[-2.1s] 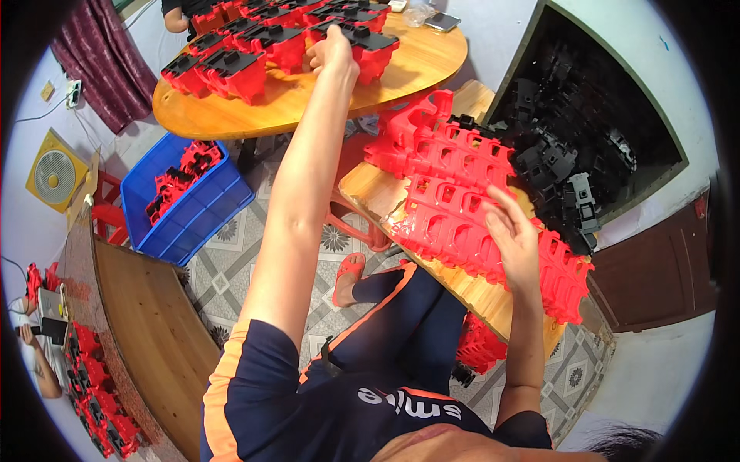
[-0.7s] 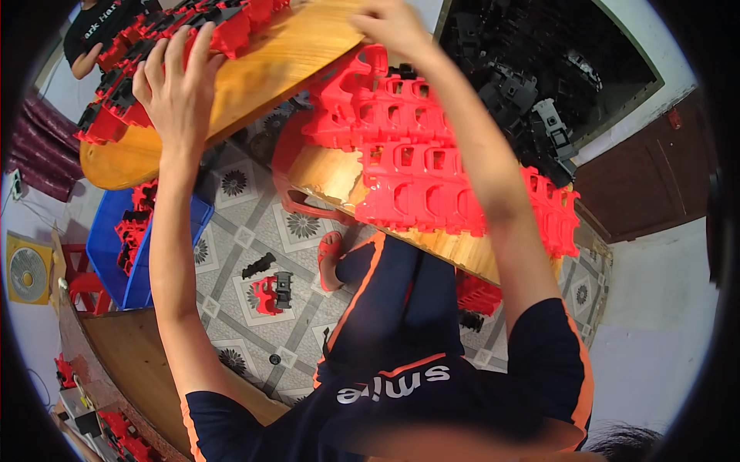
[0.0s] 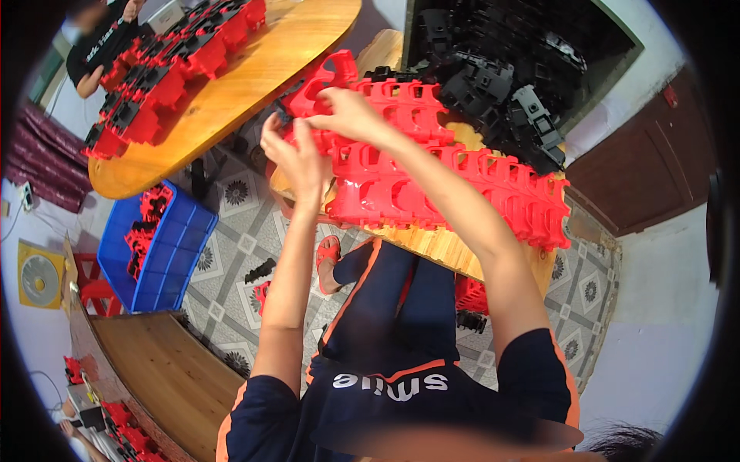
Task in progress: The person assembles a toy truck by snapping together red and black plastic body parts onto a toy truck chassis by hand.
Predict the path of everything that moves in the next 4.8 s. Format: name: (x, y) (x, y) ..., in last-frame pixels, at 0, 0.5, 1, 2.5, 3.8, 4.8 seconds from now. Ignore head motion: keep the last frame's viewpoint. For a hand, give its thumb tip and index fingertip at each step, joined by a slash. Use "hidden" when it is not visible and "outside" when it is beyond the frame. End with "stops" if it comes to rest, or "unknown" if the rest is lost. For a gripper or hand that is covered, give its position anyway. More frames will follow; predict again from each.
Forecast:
red plastic truck body shell: (317, 95) (338, 119) (347, 195) (369, 217) (107, 178) (101, 154)
black plastic truck chassis: hidden hidden (473, 105) (386, 186) (95, 168) (89, 145)
left hand: (298, 120)/(275, 116) (325, 128)/(319, 112) (327, 169)/(363, 156) (329, 184)/(360, 162) (88, 174)/(89, 174) (86, 162)/(87, 164)
right hand: (308, 120)/(322, 94) (418, 136)/(412, 104) (484, 128)/(476, 107) (392, 224)/(415, 210) (150, 171)/(150, 149) (446, 184)/(448, 170)

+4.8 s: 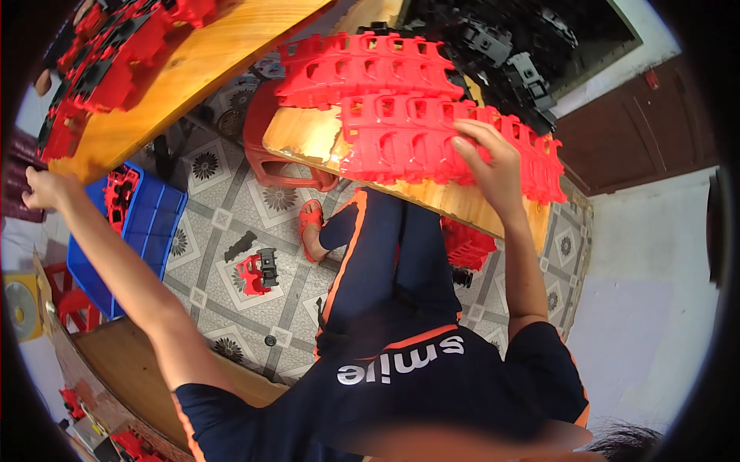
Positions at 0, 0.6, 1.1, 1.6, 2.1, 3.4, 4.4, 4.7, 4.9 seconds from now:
red plastic truck body shell: (550, 169) (550, 169) (578, 189) (475, 180) (473, 190) outside hidden hidden hidden
black plastic truck chassis: hidden hidden hidden (519, 117) (495, 168) outside hidden hidden hidden
red plastic truck body shell: hidden hidden (539, 172) (539, 172) (539, 172) (539, 172) (539, 172) (538, 176) (571, 190)
left hand: (37, 160)/(39, 162) (477, 215)/(499, 176) (539, 215)/(534, 156) (434, 157)/(439, 141) (440, 155)/(438, 137) (296, 139)/(240, 118) (495, 191)/(513, 167) (485, 191)/(511, 171) (500, 202)/(521, 163)
right hand: (464, 137)/(465, 124) (552, 185)/(550, 183) (561, 229)/(562, 223) (516, 102)/(518, 101) (511, 202)/(522, 189) outside (520, 193)/(520, 187) (523, 198)/(521, 191) (546, 221)/(550, 211)

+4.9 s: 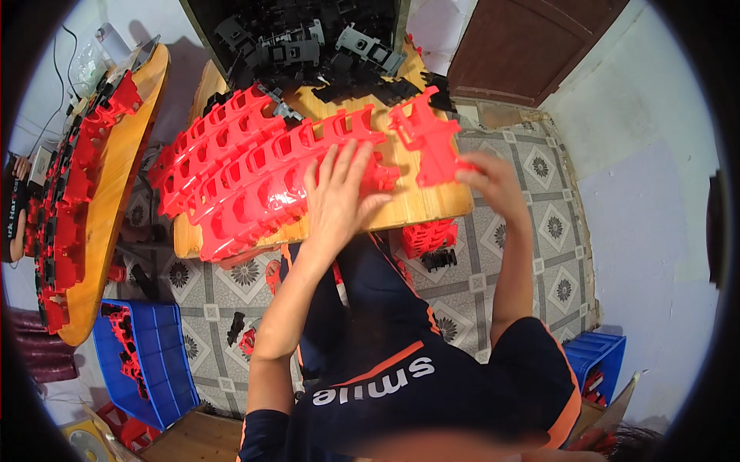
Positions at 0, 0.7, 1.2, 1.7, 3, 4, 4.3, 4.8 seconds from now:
red plastic truck body shell: (427, 139) (328, 221) (303, 214) (275, 256) (250, 261) hidden hidden hidden
black plastic truck chassis: (437, 92) (396, 110) (348, 173) (306, 205) (283, 212) hidden hidden hidden
red plastic truck body shell: (376, 148) (376, 148) (376, 148) (376, 148) (376, 148) (376, 148) (376, 148) (336, 148)
left hand: (382, 193)/(370, 144) (295, 217)/(292, 188) (285, 214)/(259, 185) (287, 225)/(244, 189) (276, 208)/(238, 186) (115, 130)/(98, 119) (222, 125)/(191, 98) (368, 165)/(290, 129)
right hand: (451, 180)/(453, 165) (412, 103)/(422, 100) (382, 195)/(389, 176) (333, 230)/(349, 210) (315, 243)/(307, 213) (174, 59)/(184, 60) (412, 109)/(409, 108) (401, 183)/(400, 166)

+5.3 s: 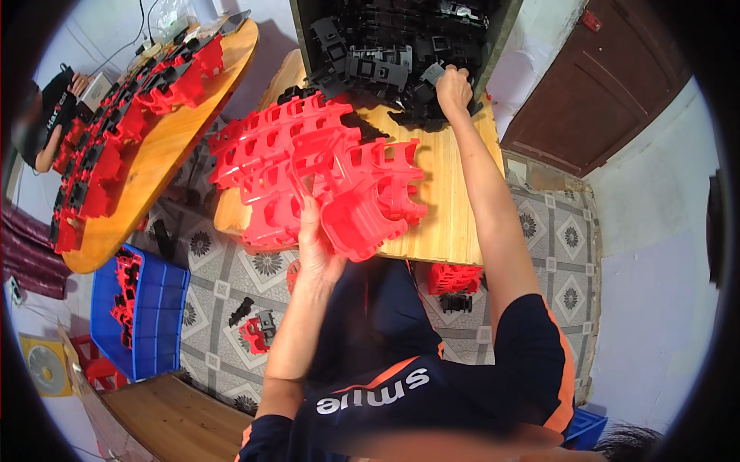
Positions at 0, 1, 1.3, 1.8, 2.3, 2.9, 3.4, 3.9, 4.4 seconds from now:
red plastic truck body shell: (343, 194) (329, 226) (325, 234) (334, 237) (335, 242) (336, 213) (208, 190) (162, 119) hidden
black plastic truck chassis: (437, 76) (346, 210) (342, 222) (345, 224) (349, 231) (336, 212) (191, 198) (150, 107) hidden
left hand: (298, 196)/(321, 172) (311, 200)/(326, 182) (317, 205)/(314, 177) (322, 207)/(307, 168) (322, 205)/(310, 170) (323, 187)/(301, 161) (209, 167)/(172, 163) (133, 108)/(132, 137) (121, 105)/(113, 140)
right hand: (441, 76)/(449, 71) (387, 234)/(361, 220) (385, 243)/(359, 232) (392, 244)/(367, 234) (394, 250)/(370, 241) (382, 218)/(373, 167) (265, 213)/(270, 131) (181, 149)/(175, 100) (231, 97)/(242, 64)

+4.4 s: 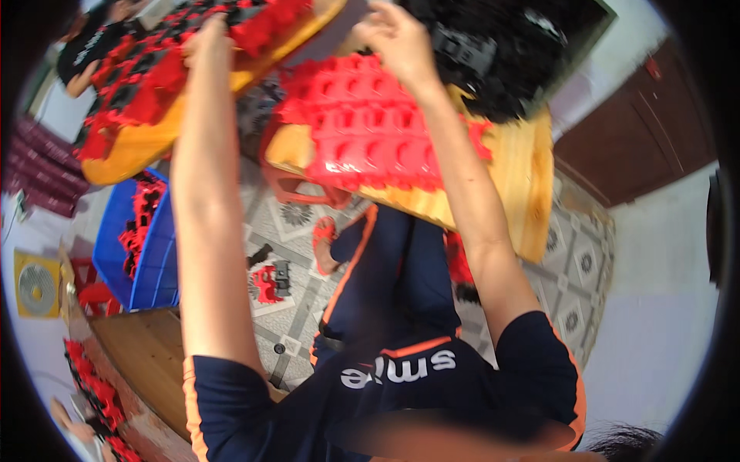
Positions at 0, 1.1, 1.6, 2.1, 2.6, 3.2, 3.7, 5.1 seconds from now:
red plastic truck body shell: (474, 144) (481, 172) (456, 178) (453, 200) (447, 221) (391, 231) (236, 73) (231, 57)
black plastic truck chassis: hidden hidden (514, 183) (531, 186) (464, 207) (416, 204) (231, 50) (228, 45)
black plastic truck chassis: hidden (509, 114) (503, 165) stops
left hand: (221, 11)/(198, 43) (447, 178)/(402, 145) (425, 185)/(390, 145) (422, 201)/(397, 157) (435, 211)/(410, 156) (420, 202)/(360, 153) (221, 54)/(192, 80) (250, 65)/(228, 35)
right hand: (361, 30)/(375, 7) (508, 99)/(516, 90) (539, 204)/(547, 198) (528, 206)/(530, 191) (479, 246)/(469, 227) (435, 191)/(438, 167) (248, 50)/(253, 43) (254, 52)/(241, 26)

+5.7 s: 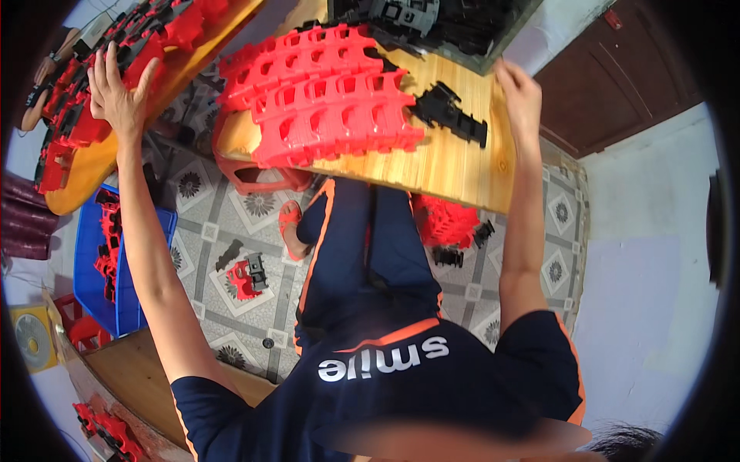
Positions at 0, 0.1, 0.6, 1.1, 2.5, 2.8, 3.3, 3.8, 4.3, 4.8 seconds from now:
red plastic truck body shell: (164, 59) (164, 59) (161, 59) (155, 59) (194, 119) (189, 109) hidden hidden hidden hidden
black plastic truck chassis: (158, 48) (158, 48) (156, 47) (148, 46) (198, 132) (178, 113) hidden hidden hidden hidden
red plastic truck body shell: (400, 111) (400, 111) (400, 111) (400, 111) (400, 111) (400, 111) (400, 111) (400, 111) (424, 115) (400, 154)
left hand: (158, 55)/(121, 39) (186, 50)/(141, 31) (182, 58)/(157, 40) (183, 52)/(121, 43) (150, 136)/(167, 108) (122, 125)/(141, 105) (185, 57)/(162, 40) (379, 101)/(350, 61) (389, 148)/(394, 122) (393, 156)/(334, 129)
right hand: (500, 69)/(501, 62) (507, 101)/(506, 91) (190, 40)/(169, 19) outside (207, 125)/(209, 61) (207, 113)/(218, 62) (220, 39)/(228, 33) (477, 157)/(491, 129) (414, 117)/(415, 99) (464, 151)/(470, 122)

